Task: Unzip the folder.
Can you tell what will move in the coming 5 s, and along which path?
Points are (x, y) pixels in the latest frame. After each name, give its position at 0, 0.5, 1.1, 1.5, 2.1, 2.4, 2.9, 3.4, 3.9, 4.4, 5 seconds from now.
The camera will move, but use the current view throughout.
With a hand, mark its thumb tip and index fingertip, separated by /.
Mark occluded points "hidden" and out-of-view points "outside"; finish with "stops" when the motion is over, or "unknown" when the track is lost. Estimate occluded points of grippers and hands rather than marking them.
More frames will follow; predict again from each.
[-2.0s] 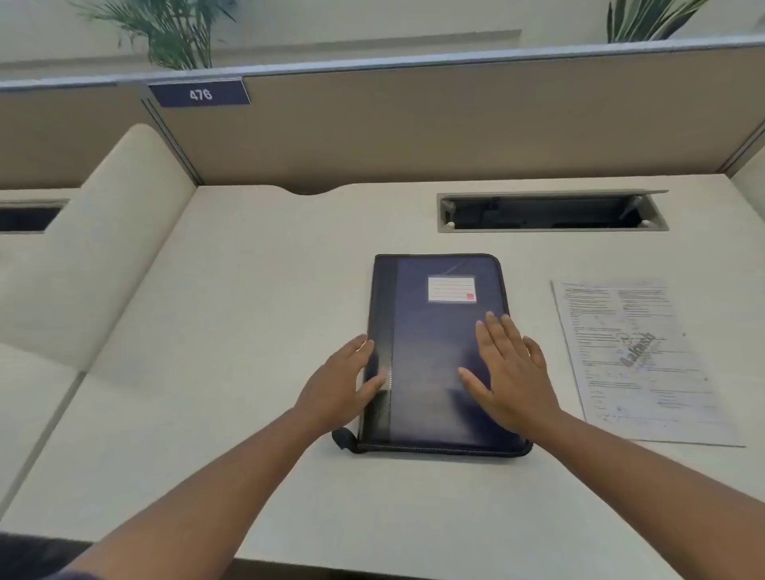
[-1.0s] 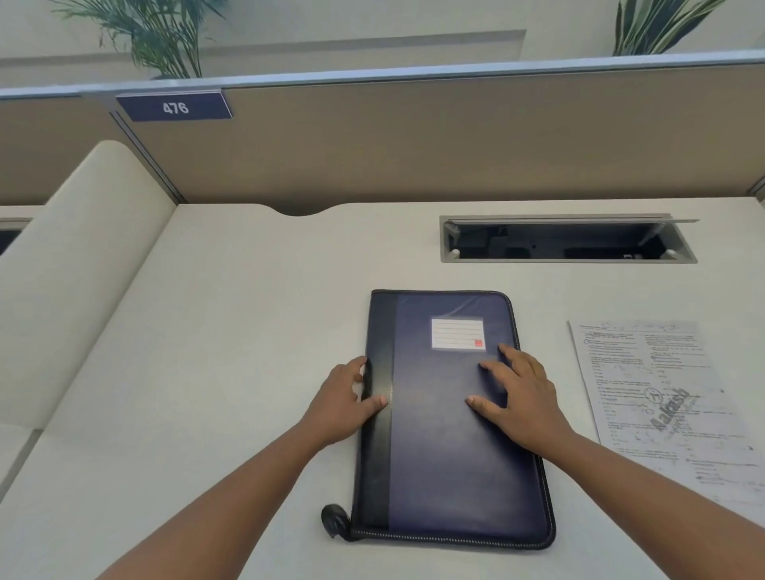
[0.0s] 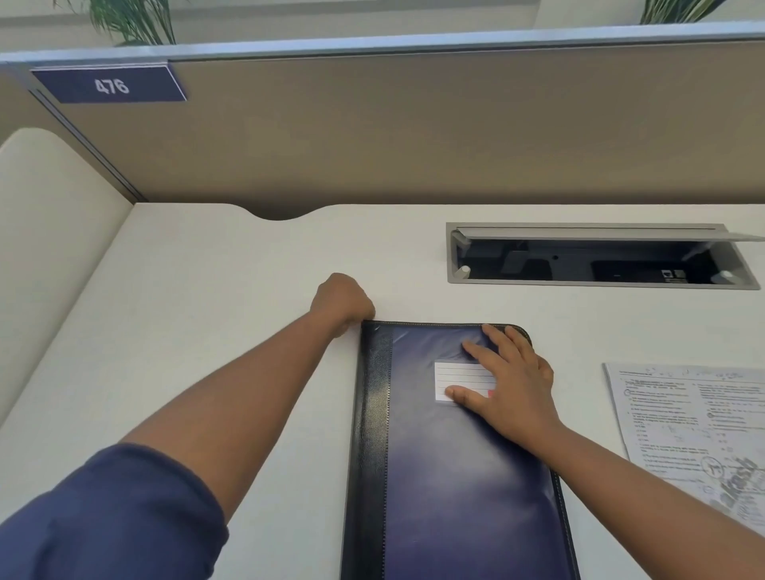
navy zip-up document folder: (457, 457) (458, 456) (455, 443) (454, 443) (457, 447) (458, 450) (458, 449) (452, 454) (455, 454) (453, 453) (454, 480)
left hand: (363, 319)/(360, 311) (390, 313)/(379, 304) (359, 331)/(366, 323) (359, 336)/(358, 323) (364, 333)/(369, 323) (365, 332)/(371, 324) (364, 327)/(370, 328) (360, 330)/(368, 332) (459, 322)/(456, 338) (480, 314)/(484, 323) (532, 434)/(553, 418)
right hand: (452, 387)/(464, 343) (452, 386)/(462, 349) (388, 311)/(405, 324) (382, 320)/(390, 315) (407, 316)/(410, 314) (414, 318)/(417, 317) (442, 315)/(447, 298) (534, 332)/(547, 332) (522, 350)/(520, 339) (544, 379)/(538, 383) (584, 505)/(567, 501)

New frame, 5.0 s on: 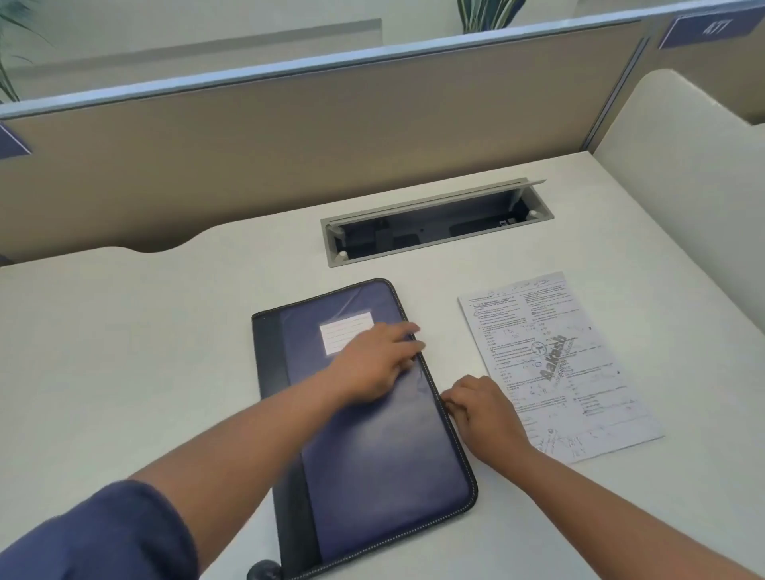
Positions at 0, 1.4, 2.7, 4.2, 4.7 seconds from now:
left hand: (406, 361)/(420, 346) (378, 453)/(385, 433) (407, 549)/outside outside outside
right hand: (453, 402)/(443, 404) (461, 476)/(468, 477) (448, 468)/(460, 475) (437, 466)/(444, 466) (438, 465)/(444, 466)

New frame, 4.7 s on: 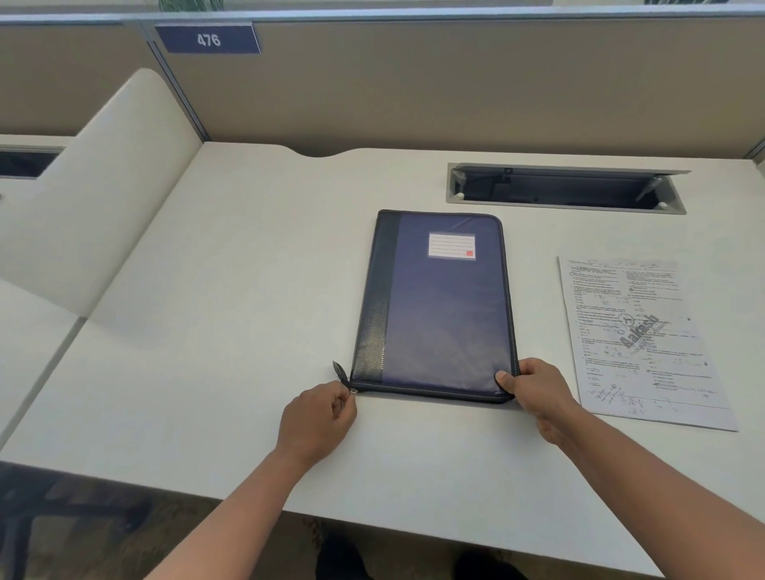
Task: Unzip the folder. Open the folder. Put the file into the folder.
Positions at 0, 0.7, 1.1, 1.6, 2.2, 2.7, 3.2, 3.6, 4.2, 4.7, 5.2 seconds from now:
navy zip-up document folder: (436, 303) (438, 302) (451, 306) (453, 312) (387, 309) (392, 322) stops
printed paper sheets: (638, 336) (638, 336) (638, 336) (638, 336) (638, 336) (638, 336) (638, 336) (638, 336) (639, 335) (645, 325) (720, 262)
left hand: (347, 401)/(339, 415) (333, 394)/(328, 376) (379, 345)/(371, 341) (417, 247)/(417, 245) (273, 255)/(294, 213) (307, 306)/(253, 284) (402, 291)/(394, 267) (581, 331)/(582, 325) (593, 330)/(604, 324) (603, 316)/(619, 310) (632, 249)/(650, 242)
right hand: (499, 374)/(503, 377) (499, 375)/(504, 376) (514, 371)/(537, 376) (432, 311)/(444, 326) (471, 356)/(494, 323) (487, 378)/(507, 348) (530, 356)/(547, 329) (641, 370)/(664, 344) (645, 379)/(662, 352) (653, 367)/(688, 341) (764, 307)/outside

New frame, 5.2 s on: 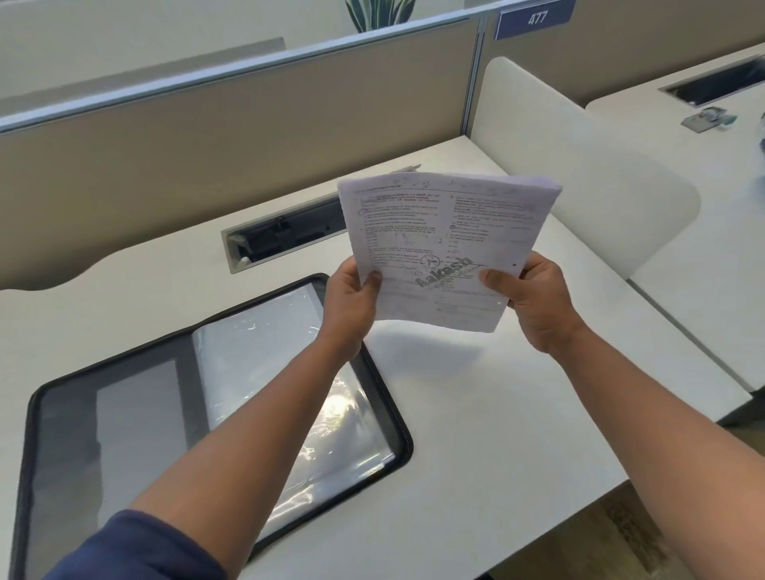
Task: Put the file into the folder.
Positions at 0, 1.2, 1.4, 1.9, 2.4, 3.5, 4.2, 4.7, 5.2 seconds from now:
printed paper sheets: (440, 254) (274, 273) (239, 288) (288, 209) (257, 197) (236, 231) (258, 241) stops
left hand: (378, 270)/(386, 258) (213, 291)/(225, 286) (181, 301)/(192, 296) (205, 324)/(216, 319) (227, 335)/(230, 335) (230, 333)/(231, 309) (193, 295)/(183, 285) (238, 333)/(187, 284) (192, 306)/(205, 301)
right hand: (481, 279)/(481, 257) (322, 283)/(311, 281) (290, 288)/(283, 290) (322, 235)/(316, 230) (292, 228)/(285, 222) (274, 248)/(267, 244) (292, 256)/(284, 249) (294, 262)/(287, 256) (295, 262)/(288, 255)

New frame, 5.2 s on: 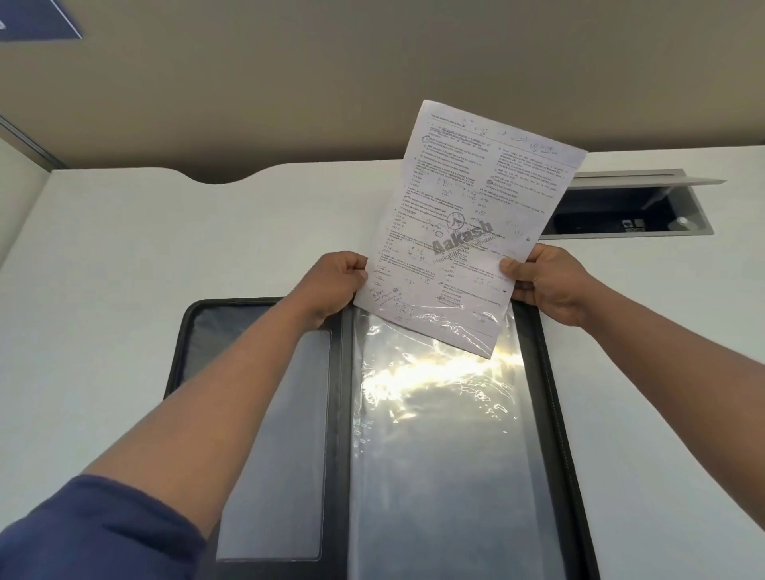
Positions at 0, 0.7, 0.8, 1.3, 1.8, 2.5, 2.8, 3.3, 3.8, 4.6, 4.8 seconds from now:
printed paper sheets: (464, 227) (442, 261) (438, 266) (436, 279) (441, 297) (440, 315) (441, 328) (441, 351) (441, 355) (445, 397) (447, 412)
left hand: (362, 275)/(378, 275) (386, 324)/(367, 242) (389, 330)/(365, 237) (404, 342)/(365, 238) (404, 341)/(365, 243) (405, 338)/(368, 245) (404, 339)/(369, 246) (410, 330)/(380, 241) (415, 256)/(425, 260) (417, 292)/(422, 303) (428, 305)/(428, 304)
right hand: (499, 265)/(493, 252) (490, 273)/(481, 267) (485, 280)/(477, 274) (483, 263)/(470, 259) (496, 294)/(482, 286) (491, 259)/(488, 264) (500, 277)/(498, 281) (496, 296)/(492, 296) (490, 321)/(497, 284) (495, 322)/(509, 326) (495, 322)/(509, 325)

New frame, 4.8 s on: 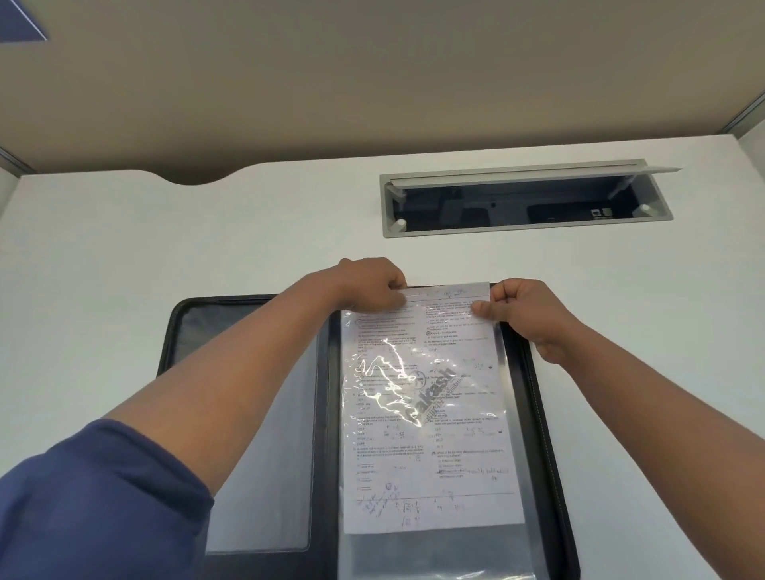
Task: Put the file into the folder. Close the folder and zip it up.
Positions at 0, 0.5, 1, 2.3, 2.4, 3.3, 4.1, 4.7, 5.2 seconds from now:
navy zip-up document folder: (343, 433) (343, 433) (343, 433) (343, 433) (343, 433) (345, 461) (469, 444) (457, 431) (431, 400)
printed paper sheets: (428, 399) (428, 423) (430, 431) (435, 433) (435, 433) (435, 433) hidden hidden hidden
left hand: (406, 297)/(407, 296) (413, 309)/(418, 306) (405, 317)/(411, 289) (333, 478)/(309, 418) (290, 467)/(257, 423) (121, 428)/(111, 452) (422, 464)/(399, 401) (385, 494)/(357, 429) (344, 483)/(326, 441)
right hand: (471, 310)/(484, 313) (471, 310)/(484, 311) (470, 309)/(485, 300) (474, 492)/(490, 433) (472, 492)/(488, 434) (493, 472)/(496, 447) (589, 464)/(582, 468) (558, 480)/(548, 445) (520, 444)/(521, 409)

